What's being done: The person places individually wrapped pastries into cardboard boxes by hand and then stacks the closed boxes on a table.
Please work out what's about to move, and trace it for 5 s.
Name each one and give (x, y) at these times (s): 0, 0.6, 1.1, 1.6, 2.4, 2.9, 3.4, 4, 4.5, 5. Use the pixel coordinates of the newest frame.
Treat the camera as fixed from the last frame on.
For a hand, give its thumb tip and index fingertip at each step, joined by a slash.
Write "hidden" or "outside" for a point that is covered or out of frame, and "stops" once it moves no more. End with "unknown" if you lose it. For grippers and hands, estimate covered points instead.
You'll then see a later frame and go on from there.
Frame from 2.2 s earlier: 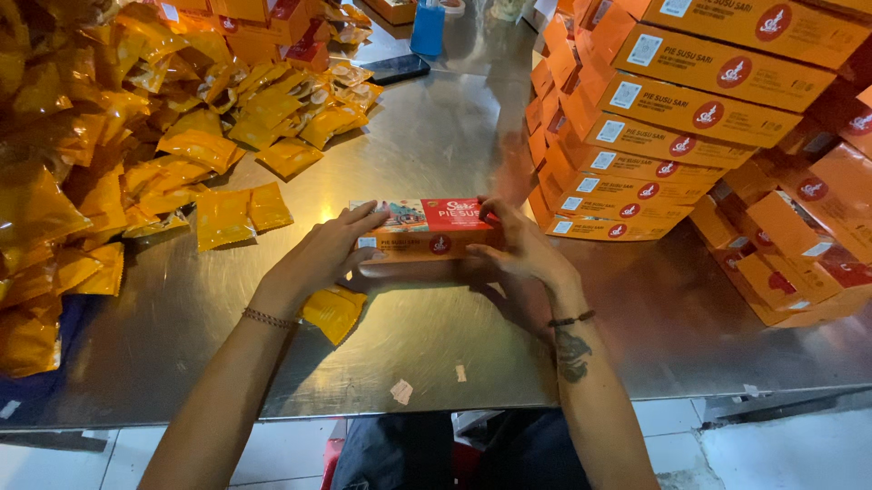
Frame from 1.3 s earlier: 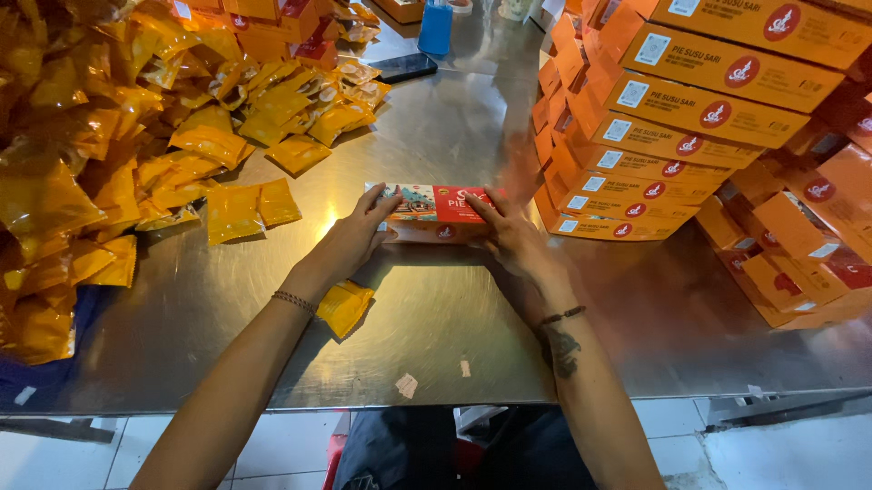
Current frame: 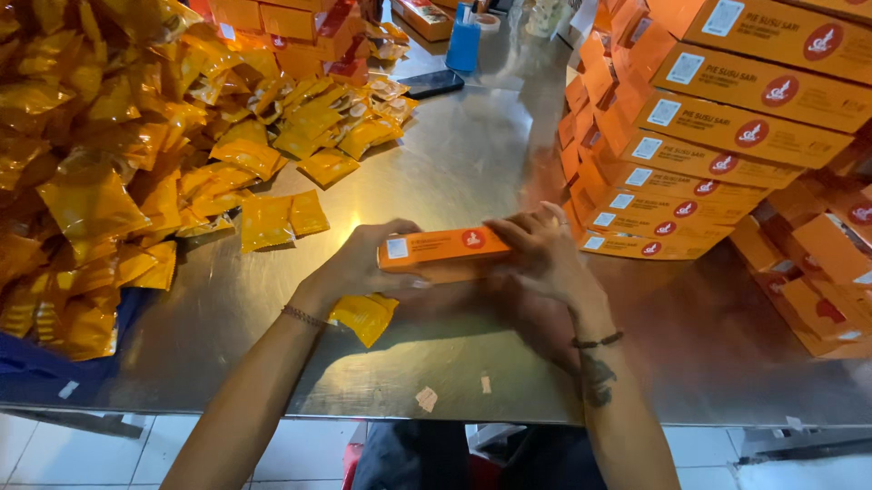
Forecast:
closed orange pastry box: (444, 249) (520, 175) hidden hidden hidden hidden hidden hidden hidden hidden
yellow wrapped pastry: (365, 316) (365, 316) (382, 274) (370, 263) (357, 202) (349, 203) stops
left hand: (422, 289)/(422, 246) (409, 296)/(422, 222) (375, 301)/(387, 266) (378, 288)/(364, 225) (376, 236)/(352, 206) (415, 266)/(410, 226) (412, 264)/(409, 235) (426, 252)/(407, 233) (445, 258)/(449, 212) (445, 254)/(444, 212)
right hand: (502, 272)/(490, 229) (564, 227)/(572, 181) unknown

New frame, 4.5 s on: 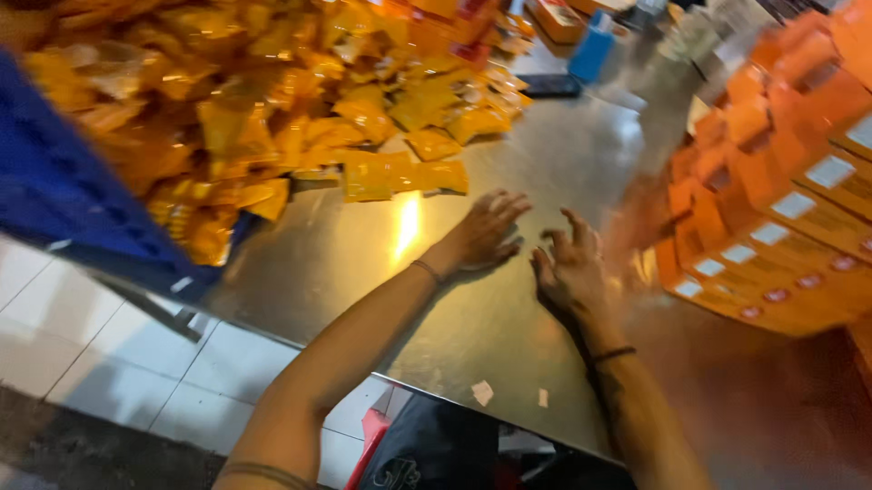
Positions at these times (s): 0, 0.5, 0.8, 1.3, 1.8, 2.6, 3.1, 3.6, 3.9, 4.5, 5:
stack of nested open boxes: hidden hidden hidden hidden hidden hidden (706, 55) (706, 55) (721, 54) (635, 57) (588, 108)
left hand: (529, 251)/(547, 207) (530, 248)/(538, 206) (521, 251)/(526, 241) (522, 251)/(520, 235) (527, 249)/(521, 239) (549, 200)/(543, 183) (550, 193)/(544, 179) (550, 192)/(546, 181) (553, 192)/(547, 181) (553, 186)/(543, 165) (537, 251)/(521, 217)
right hand: (537, 259)/(549, 244) (533, 254)/(546, 225) (540, 249)/(548, 236) (640, 374)/(645, 331) (672, 393)/(681, 374) (585, 140)/(610, 117) (685, 151)/(708, 115) (679, 141)/(692, 138) (674, 121)/(658, 124) (588, 141)/(594, 141) (589, 178)/(577, 172)

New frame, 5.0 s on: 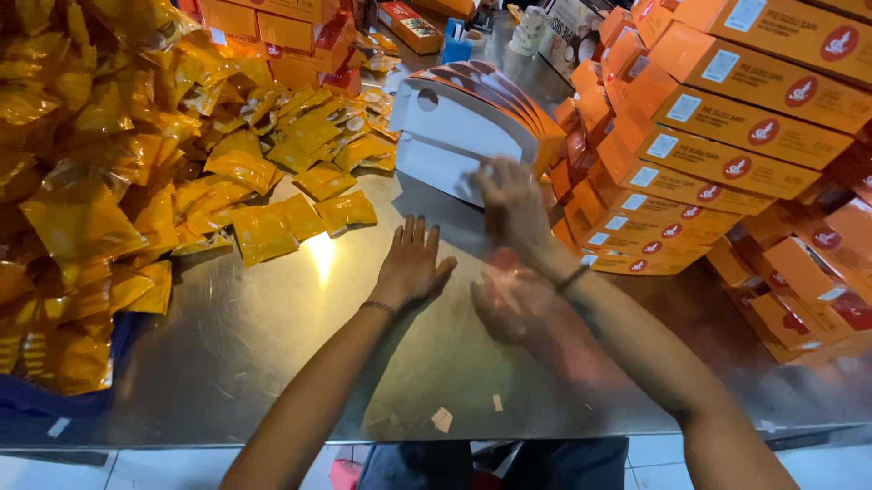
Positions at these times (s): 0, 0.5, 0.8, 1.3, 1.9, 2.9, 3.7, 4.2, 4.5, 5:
stack of nested open boxes: (470, 133) (463, 134) (470, 127) (491, 128) (513, 130) stops
open orange box with white interior: hidden hidden hidden hidden (467, 294) (609, 306) (624, 323) stops
open orange box with white interior: hidden hidden hidden (478, 138) (470, 196) (410, 191) (498, 206) stops
left hand: (459, 264)/(436, 234) (460, 292)/(450, 256) (453, 289)/(429, 286) (468, 290)/(455, 256) (468, 268)/(464, 251) (423, 255)/(403, 212) (313, 203)/(250, 160) (252, 183)/(213, 115) (195, 153)/(171, 101) (177, 146)/(175, 149)
right hand: (486, 190)/(475, 187) (511, 65)/(494, 85) (525, 63)/(525, 59) (568, 80)/(553, 89) (480, 297)/(492, 244) (640, 409)/(636, 370) (368, 359)/(350, 325) (380, 355)/(359, 326) (384, 352)/(365, 321) (391, 352)/(369, 324)

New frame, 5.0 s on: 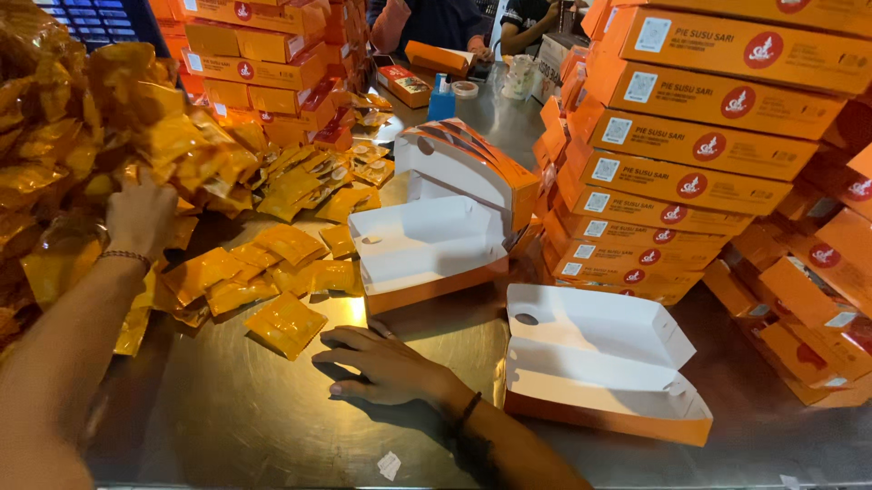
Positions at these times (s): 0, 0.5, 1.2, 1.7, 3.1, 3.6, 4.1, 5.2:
bunch of yellow wrapped pastries: hidden hidden hidden (365, 315) (400, 283) (372, 294) (370, 335) (414, 275)
yellow wrapped pastry: (286, 325) (286, 325) (308, 328) (370, 395) stops
left hand: (163, 209)/(162, 211) (173, 219)/(174, 199) (282, 349)/(319, 308) (367, 370)/(384, 299) (323, 269)/(316, 264) (368, 303)/(358, 290) (336, 310)/(345, 292) (384, 325)/(364, 264)
right hand: (333, 396)/(318, 367) (338, 399)/(322, 369) (380, 331)/(386, 346) (408, 317)/(399, 303) (394, 291)/(420, 273) (370, 314)/(391, 284) (383, 338)/(363, 314) (426, 285)/(427, 276)

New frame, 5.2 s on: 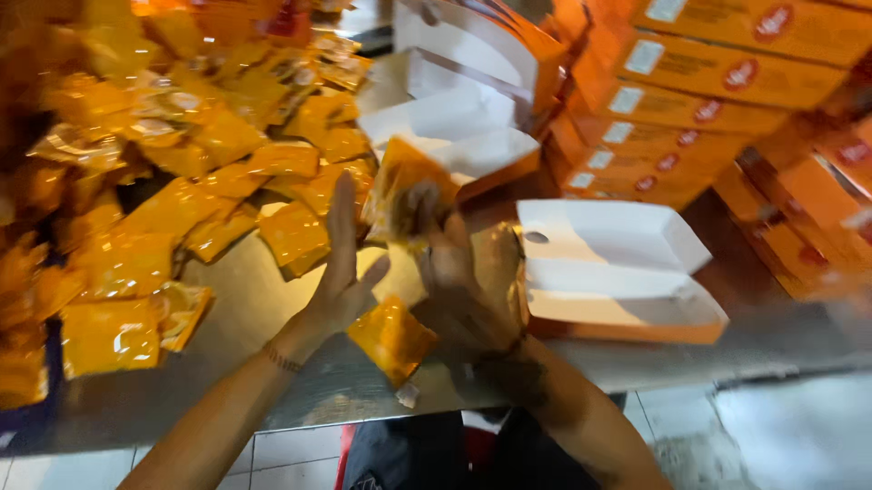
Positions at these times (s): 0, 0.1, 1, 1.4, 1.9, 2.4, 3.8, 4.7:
bunch of yellow wrapped pastries: (409, 193) (472, 179) (585, 313) (577, 331) stops
yellow wrapped pastry: (392, 339) (392, 339) (392, 339) (368, 321) (432, 227) (445, 212) hidden hidden
bunch of yellow wrapped pastries: hidden hidden hidden (347, 194) (335, 173) (351, 165) (407, 206) (441, 202)
left hand: (386, 258)/(353, 187) (423, 314)/(401, 218) (519, 357)/(535, 330) (367, 232)/(371, 180) (326, 175)/(326, 159) (335, 164)/(326, 166) (333, 171)/(387, 157) (402, 185)/(418, 184)
right hand: (424, 204)/(423, 193) (490, 212)/(503, 192) (592, 283)/(631, 260) (380, 363)/(345, 310) (415, 246)/(439, 201) (440, 216)/(453, 211) (432, 231)/(440, 206) (432, 218)/(441, 201)

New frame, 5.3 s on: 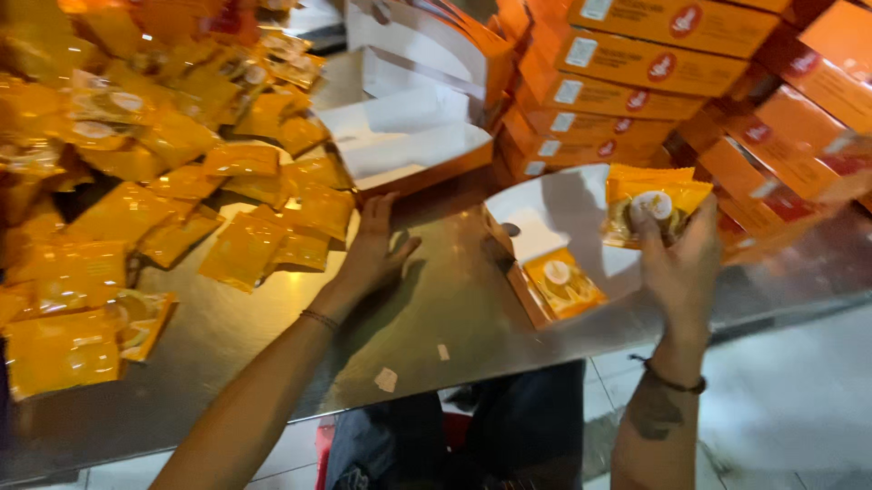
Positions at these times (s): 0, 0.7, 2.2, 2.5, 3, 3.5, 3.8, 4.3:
bunch of yellow wrapped pastries: (654, 207) (588, 279) (578, 286) stops
bunch of yellow wrapped pastries: hidden hidden (335, 226) (360, 192) (377, 173) (364, 183) (388, 173) (378, 179)
yellow wrapped pastry: hidden hidden (301, 191) (311, 198) (294, 160) hidden hidden hidden
yellow wrapped pastry: hidden hidden hidden hidden hidden (269, 243) (294, 238) (273, 178)
left hand: (423, 241)/(402, 195) (490, 354)/(524, 324) (343, 275)/(314, 224) (326, 239)/(311, 194) (279, 174)/(310, 150) (355, 205)/(360, 155) (320, 276)/(297, 217) (313, 220)/(276, 156)
right hand: (641, 219)/(676, 201) (577, 278)/(605, 269) (360, 236)/(351, 217) (385, 195)/(377, 191) (384, 184)/(388, 173) (386, 188)/(374, 191) (390, 190)/(404, 176) (388, 183)/(372, 181)

